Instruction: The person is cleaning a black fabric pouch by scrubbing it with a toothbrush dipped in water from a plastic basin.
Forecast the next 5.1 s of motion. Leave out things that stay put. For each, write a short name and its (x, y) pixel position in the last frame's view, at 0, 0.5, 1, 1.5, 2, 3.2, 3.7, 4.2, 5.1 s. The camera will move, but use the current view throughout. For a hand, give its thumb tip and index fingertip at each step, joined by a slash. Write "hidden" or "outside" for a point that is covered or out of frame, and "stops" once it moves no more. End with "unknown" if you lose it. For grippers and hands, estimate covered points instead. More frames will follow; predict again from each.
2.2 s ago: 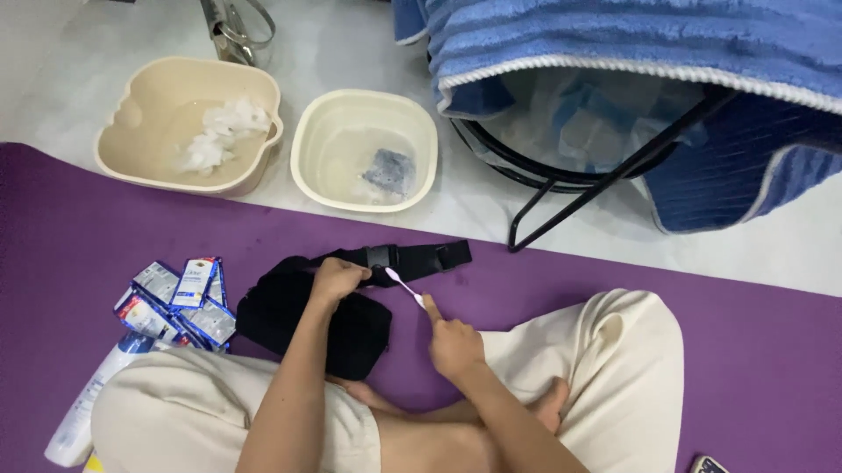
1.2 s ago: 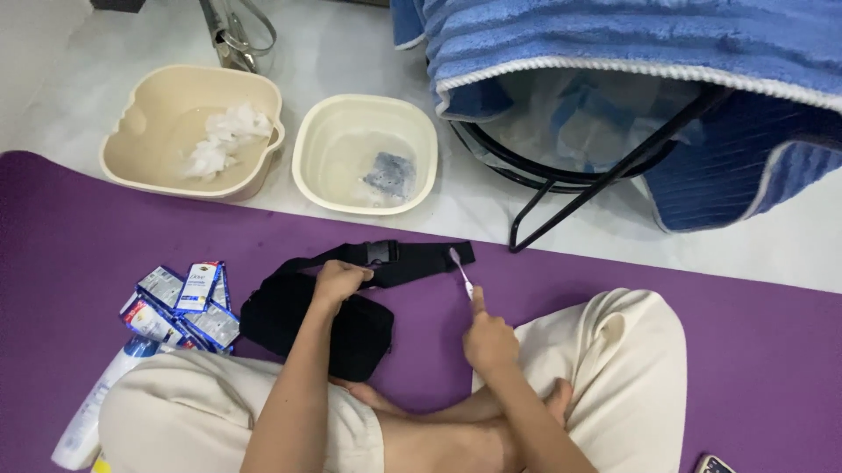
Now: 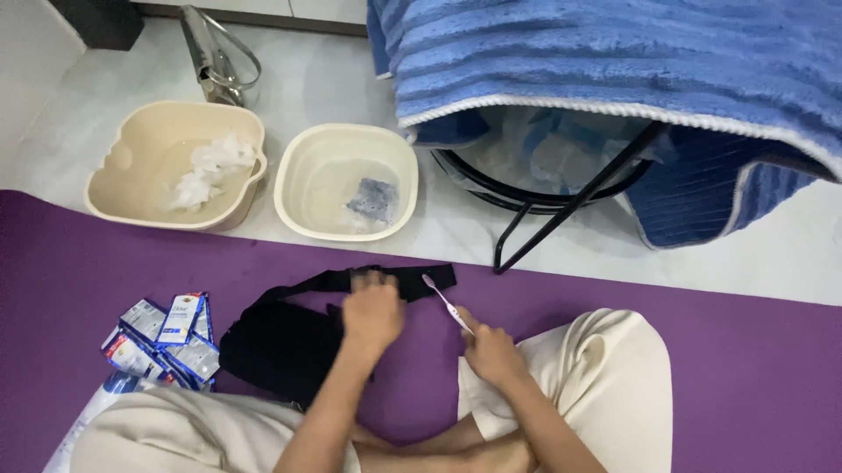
black fabric pouch with strap: (289, 349) (291, 351) (284, 350) (318, 354) (294, 350) (320, 325) (330, 320) (333, 323) (301, 332)
white and purple toothbrush: (450, 307) (445, 297) (474, 289) (462, 284) (454, 271) (468, 271) (472, 267) (433, 280) (480, 248)
left hand: (397, 305)/(389, 285) (429, 299)/(418, 277) (420, 304)/(405, 282) (331, 296)/(321, 282) (425, 303)/(425, 273) (336, 280)/(341, 255) (387, 328)/(430, 297) (396, 345)/(383, 290) (349, 305)/(332, 290)
right hand: (463, 340)/(458, 322) (459, 335)/(457, 305) (474, 330)/(473, 324) (462, 311)/(464, 321) (452, 289)/(442, 284) (459, 289)/(456, 286) (463, 287)/(458, 294) (438, 301)/(438, 317) (483, 264)/(491, 266)

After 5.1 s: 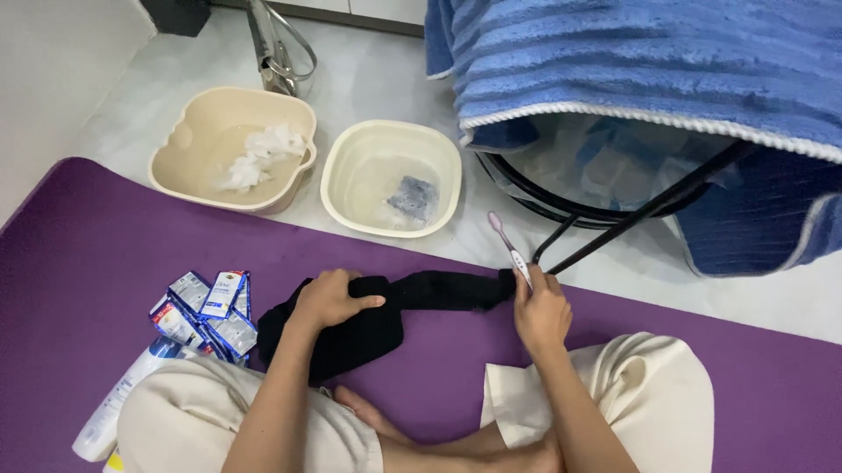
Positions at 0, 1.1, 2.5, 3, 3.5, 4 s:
white and purple toothbrush: (514, 255) (394, 183) (406, 329) (410, 330) (417, 327) (438, 316)
left hand: (380, 303)/(363, 286) (402, 303)/(398, 279) (383, 349)/(374, 271) (384, 348)/(377, 278) stops
right hand: (517, 272)/(524, 274) (396, 188)/(400, 196) (426, 375)/(422, 340) (425, 368)/(422, 339) (429, 366)/(428, 335) (454, 356)/(449, 323)

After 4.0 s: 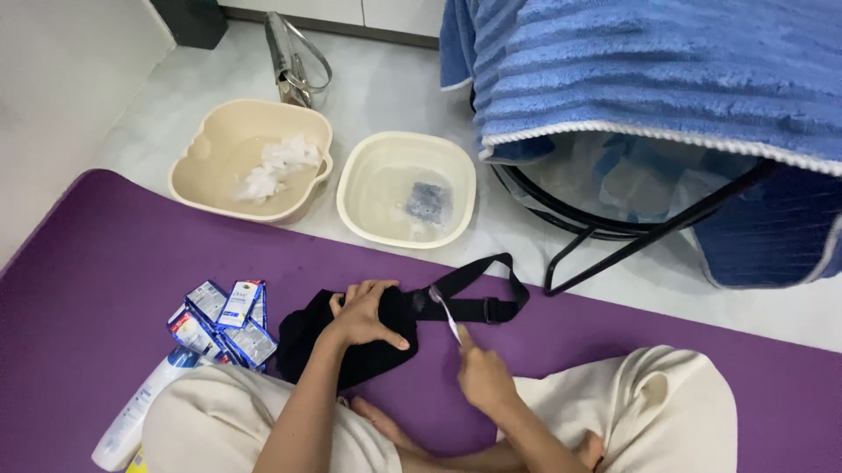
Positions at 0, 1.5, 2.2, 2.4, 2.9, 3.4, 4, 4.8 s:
white and purple toothbrush: (451, 321) (428, 339) (418, 341) (424, 340) (448, 324) (445, 324) (458, 314) (472, 310)
right hand: (468, 361)/(463, 328) (444, 373)/(439, 345) (434, 381)/(429, 349) (439, 378)/(433, 346) (468, 362)/(458, 323) (462, 363)/(456, 353) (478, 344)/(467, 321) (483, 336)/(484, 327)

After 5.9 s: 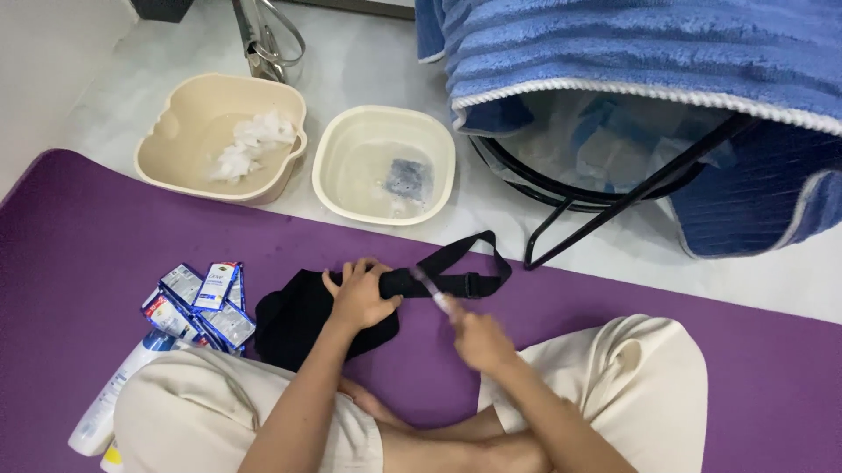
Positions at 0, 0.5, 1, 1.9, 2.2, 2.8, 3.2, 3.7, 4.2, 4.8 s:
black fabric pouch with strap: (324, 321) (322, 322) (325, 321) (300, 323) (296, 325) (298, 320) (299, 319) (299, 318) (292, 321) (307, 321)
white and purple toothbrush: (438, 297) (417, 316) (437, 300) (481, 278) (457, 278) (431, 304) (448, 301) (457, 302) (454, 301) (437, 208)
left hand: (401, 299)/(391, 272) (400, 307)/(388, 277) (403, 305)/(389, 277) (376, 308)/(379, 281) (392, 307)/(385, 269) (386, 307)/(384, 281) (378, 311)/(385, 280) (383, 301)/(384, 277) (391, 288)/(388, 275) (369, 269)/(368, 258)
right hand: (455, 330)/(445, 310) (436, 342)/(422, 318) (458, 337)/(445, 306) (488, 303)/(489, 286) (464, 311)/(465, 306) (463, 340)/(460, 334) (475, 335)/(462, 308) (479, 338)/(468, 313) (464, 327)/(457, 305) (450, 233)/(449, 220)

